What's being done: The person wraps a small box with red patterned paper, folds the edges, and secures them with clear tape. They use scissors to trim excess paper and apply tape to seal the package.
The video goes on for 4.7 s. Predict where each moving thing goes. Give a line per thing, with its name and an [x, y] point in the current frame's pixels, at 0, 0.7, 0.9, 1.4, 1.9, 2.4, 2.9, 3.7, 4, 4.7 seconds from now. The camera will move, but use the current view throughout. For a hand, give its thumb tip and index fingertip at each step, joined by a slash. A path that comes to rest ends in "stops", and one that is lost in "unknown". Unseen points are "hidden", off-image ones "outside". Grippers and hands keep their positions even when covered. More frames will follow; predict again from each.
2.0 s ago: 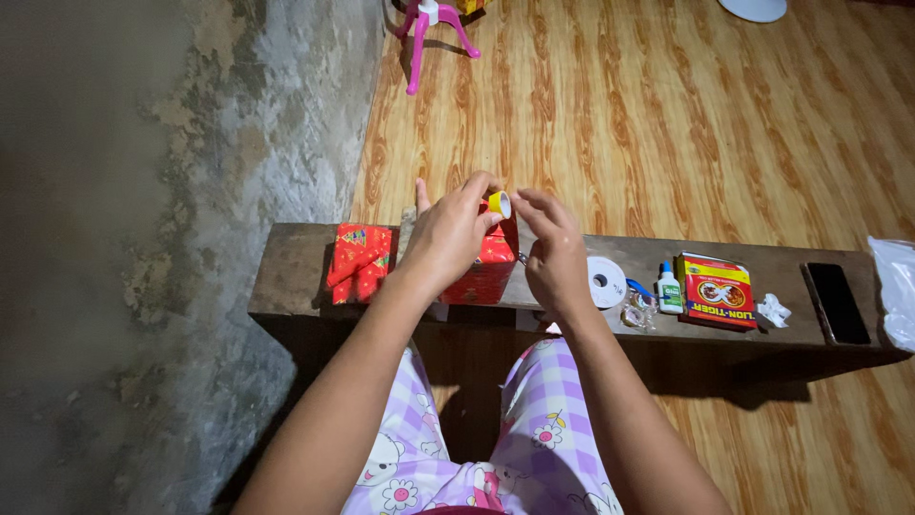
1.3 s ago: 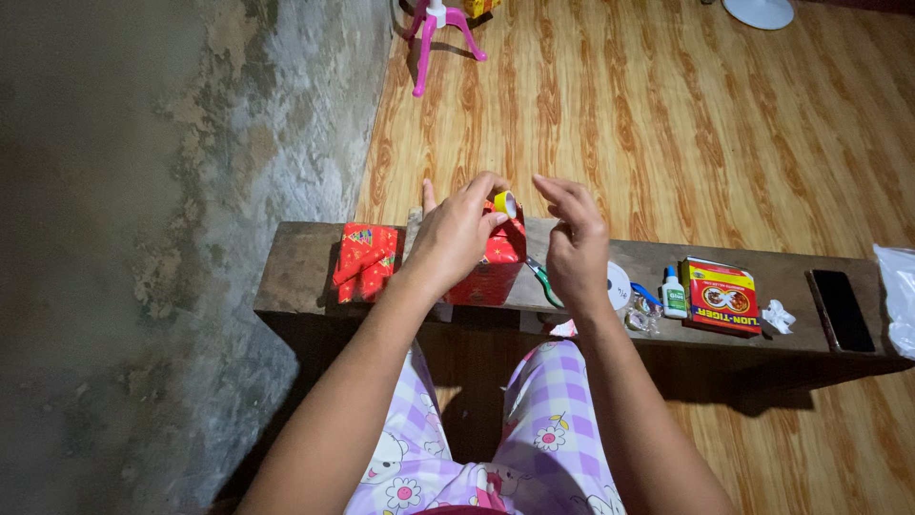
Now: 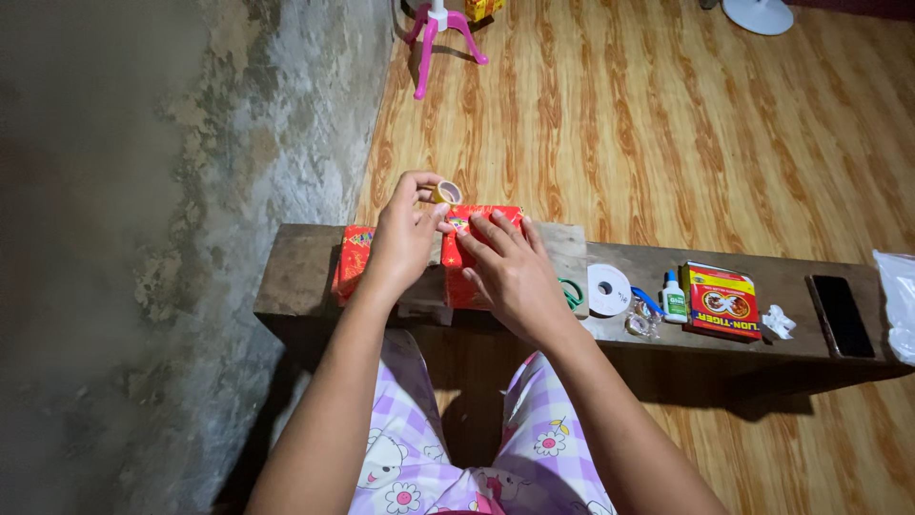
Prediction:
small yellow tape roll: [446, 193] [458, 207] [465, 214] [472, 205] [465, 208] [463, 209] [463, 209] [465, 209] [464, 208] [470, 216]
left hand: [444, 204]/[439, 177] [453, 216]/[456, 192] [458, 223]/[463, 194] [453, 220]/[456, 215] [460, 227]/[459, 220] [460, 229]/[456, 221] [458, 228]/[453, 225] [459, 227]/[455, 225] [459, 226]/[457, 225] [458, 228]/[458, 218]
right hand: [469, 274]/[463, 233] [489, 208]/[482, 193] [473, 211]/[476, 203] [476, 196]/[485, 200] [473, 200]/[481, 201] [472, 204]/[481, 204] [472, 204]/[481, 204] [471, 204]/[480, 205] [472, 204]/[481, 205] [479, 215]/[488, 215]

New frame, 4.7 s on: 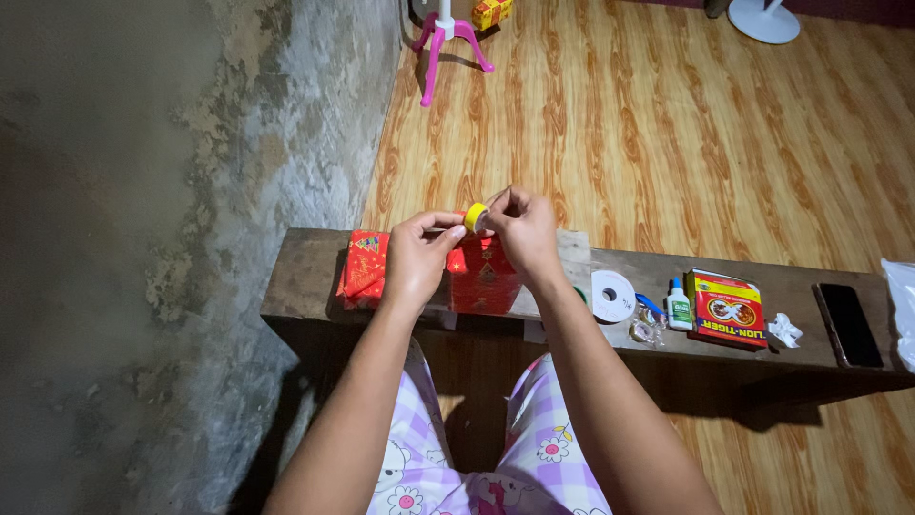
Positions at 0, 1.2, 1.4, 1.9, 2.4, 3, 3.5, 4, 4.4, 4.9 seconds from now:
right hand: [484, 216]/[493, 217] [475, 210]/[474, 209] [475, 209]/[473, 208] [475, 210]/[473, 209] [473, 223]/[466, 203] [477, 233]/[475, 216] [478, 230]/[479, 218] stops

